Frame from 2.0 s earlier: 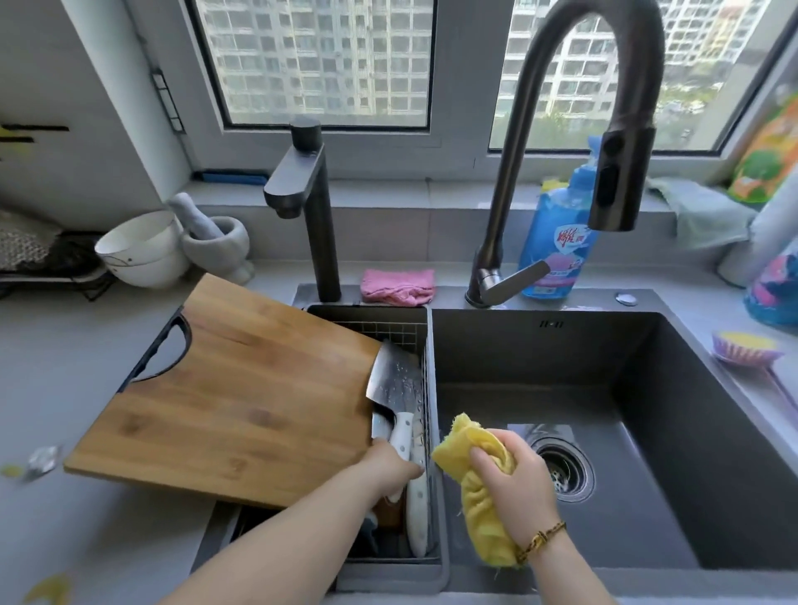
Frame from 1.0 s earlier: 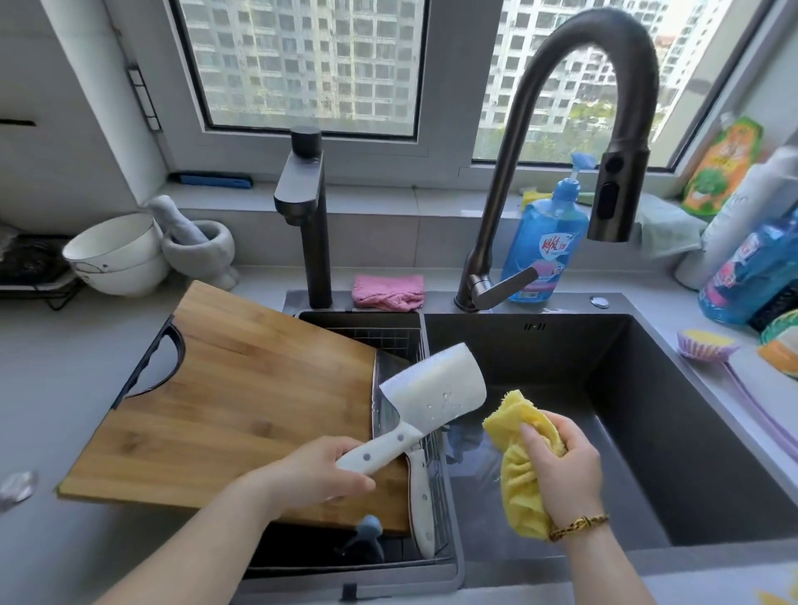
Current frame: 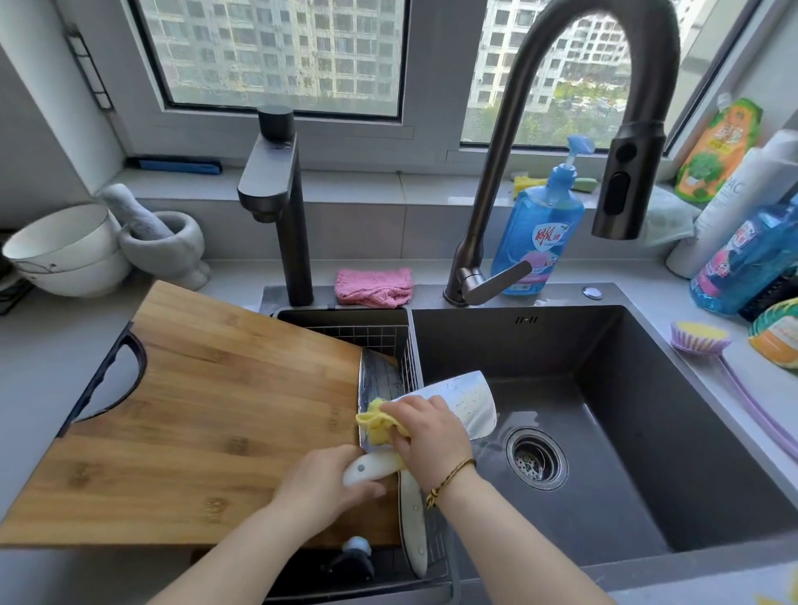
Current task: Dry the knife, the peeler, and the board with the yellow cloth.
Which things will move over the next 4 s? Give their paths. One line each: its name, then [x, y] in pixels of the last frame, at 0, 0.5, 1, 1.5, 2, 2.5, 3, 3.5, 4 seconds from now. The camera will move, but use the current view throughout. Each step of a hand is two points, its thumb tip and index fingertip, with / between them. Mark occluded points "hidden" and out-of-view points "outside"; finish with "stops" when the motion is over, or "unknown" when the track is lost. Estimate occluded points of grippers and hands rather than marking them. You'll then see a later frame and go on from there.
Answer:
yellow cloth: [380, 424] [484, 388] [396, 423] [466, 375] [504, 401] [558, 391] [417, 418] [479, 443] [448, 384]
white-handled cleaver: [446, 408] [423, 425] [448, 404] [418, 427] [427, 427] [428, 406] [404, 432] [412, 427] [414, 437]
left hand: [387, 475]/[367, 471] [383, 471]/[377, 450] [383, 470]/[372, 454] [378, 460]/[372, 441] [342, 562]/[358, 468] [380, 441]/[376, 457] [377, 457]/[376, 483] [372, 451]/[373, 471] [372, 460]/[366, 481]
right hand: [385, 433]/[374, 417] [503, 372]/[499, 360] [397, 432]/[397, 396] [470, 385]/[468, 365] [522, 398]/[512, 385] [548, 368]/[564, 345] [426, 421]/[417, 384] [473, 425]/[461, 413] [471, 383]/[450, 359]

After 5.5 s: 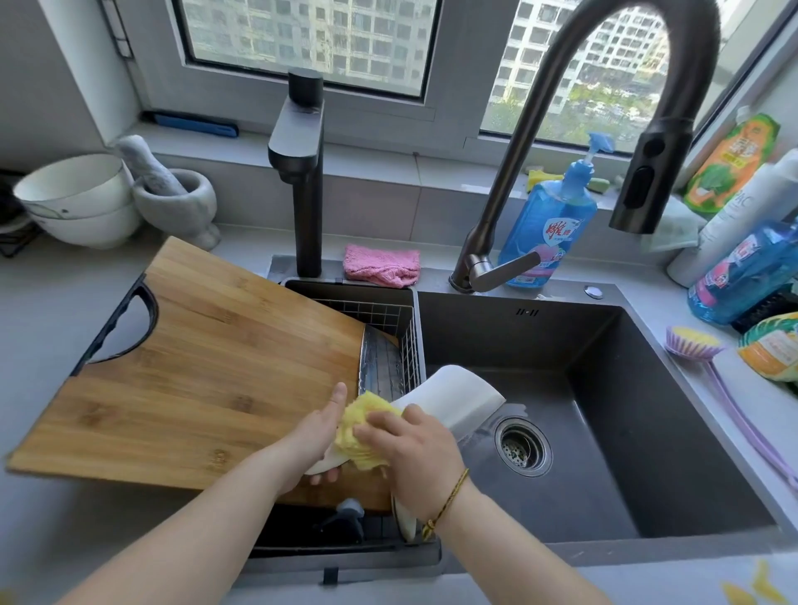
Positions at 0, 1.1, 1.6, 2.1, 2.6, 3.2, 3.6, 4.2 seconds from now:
yellow cloth: [365, 428] [374, 379] [247, 349] outside hidden hidden hidden hidden
white-handled cleaver: [426, 407] [465, 388] [125, 506] hidden hidden hidden hidden hidden
left hand: [347, 380]/[361, 447] [364, 407]/[357, 420] [226, 515]/[234, 357] unknown
right hand: [382, 513]/[356, 463] [355, 473]/[355, 367] [195, 415]/[190, 359] outside unknown

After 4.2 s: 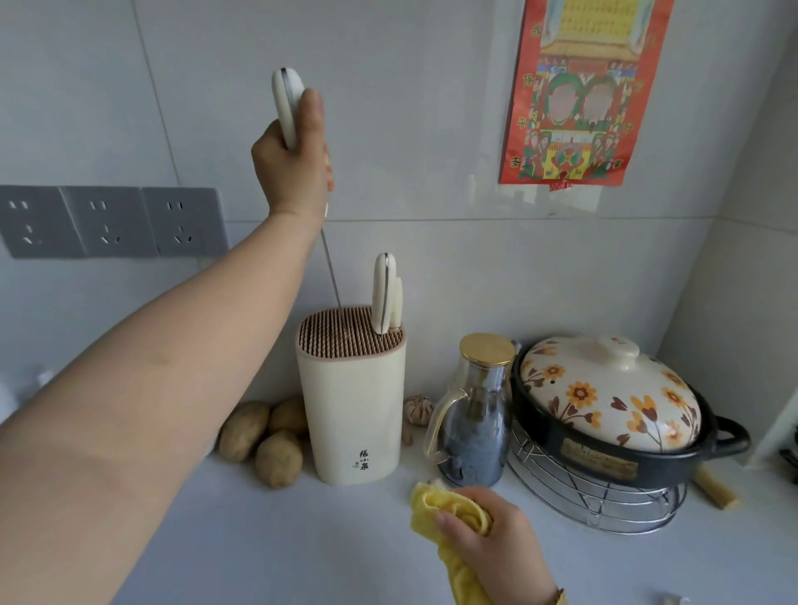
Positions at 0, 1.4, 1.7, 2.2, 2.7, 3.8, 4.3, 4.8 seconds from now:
yellow cloth: [454, 536] [465, 556] [482, 566] outside hidden hidden hidden hidden
white-handled cleaver: [322, 227] [345, 300] [341, 300] [307, 318] hidden hidden hidden hidden
left hand: [307, 92]/[311, 144] [357, 263]/[359, 270] [347, 275]/[342, 266] [472, 491]/[489, 522] unknown
right hand: [425, 519]/[440, 508] [441, 535]/[451, 524] [461, 541]/[466, 535] outside unknown

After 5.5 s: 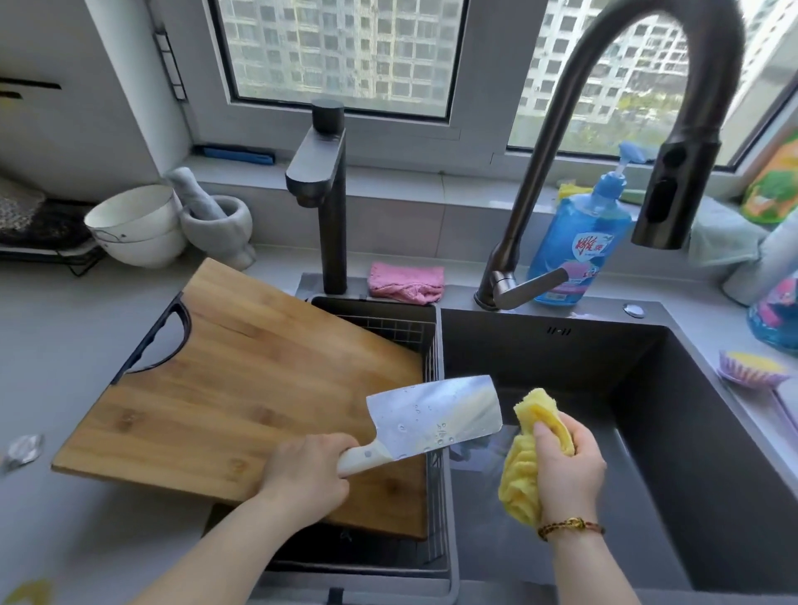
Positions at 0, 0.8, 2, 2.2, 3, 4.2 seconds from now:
yellow cloth: [529, 458] [418, 392] [491, 426] [540, 467] [471, 412] [451, 443]
left hand: [337, 458]/[362, 435] [364, 462]/[378, 435] [332, 560]/[345, 496] [338, 571]/[339, 475] [376, 453]/[364, 489] [382, 447]/[377, 483]
right hand: [538, 411]/[544, 406] [410, 395]/[402, 380] [494, 436]/[481, 426] [537, 422]/[524, 418] [462, 402]/[456, 385] [448, 438]/[435, 423]

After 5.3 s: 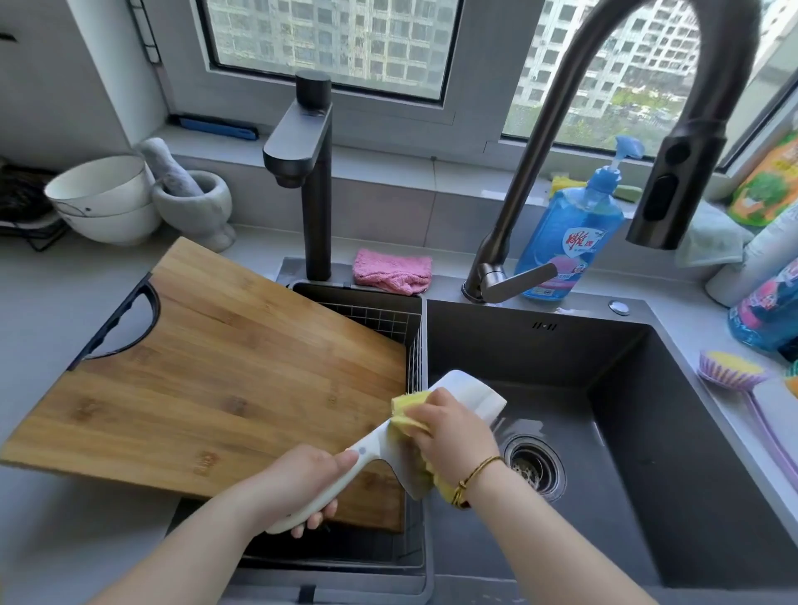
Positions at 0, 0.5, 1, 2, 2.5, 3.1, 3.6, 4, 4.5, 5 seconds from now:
yellow cloth: [415, 422] [357, 452] [369, 439] [333, 418] hidden hidden hidden hidden hidden hidden
white-handled cleaver: [401, 439] [422, 425] [420, 415] [322, 459] hidden hidden hidden hidden hidden hidden
left hand: [359, 451]/[348, 487] [342, 411]/[349, 470] [338, 416]/[345, 482] [293, 452]/[273, 467] unknown
right hand: [409, 411]/[401, 407] [366, 501]/[333, 466] [358, 455]/[332, 408] [301, 437]/[266, 377] unknown

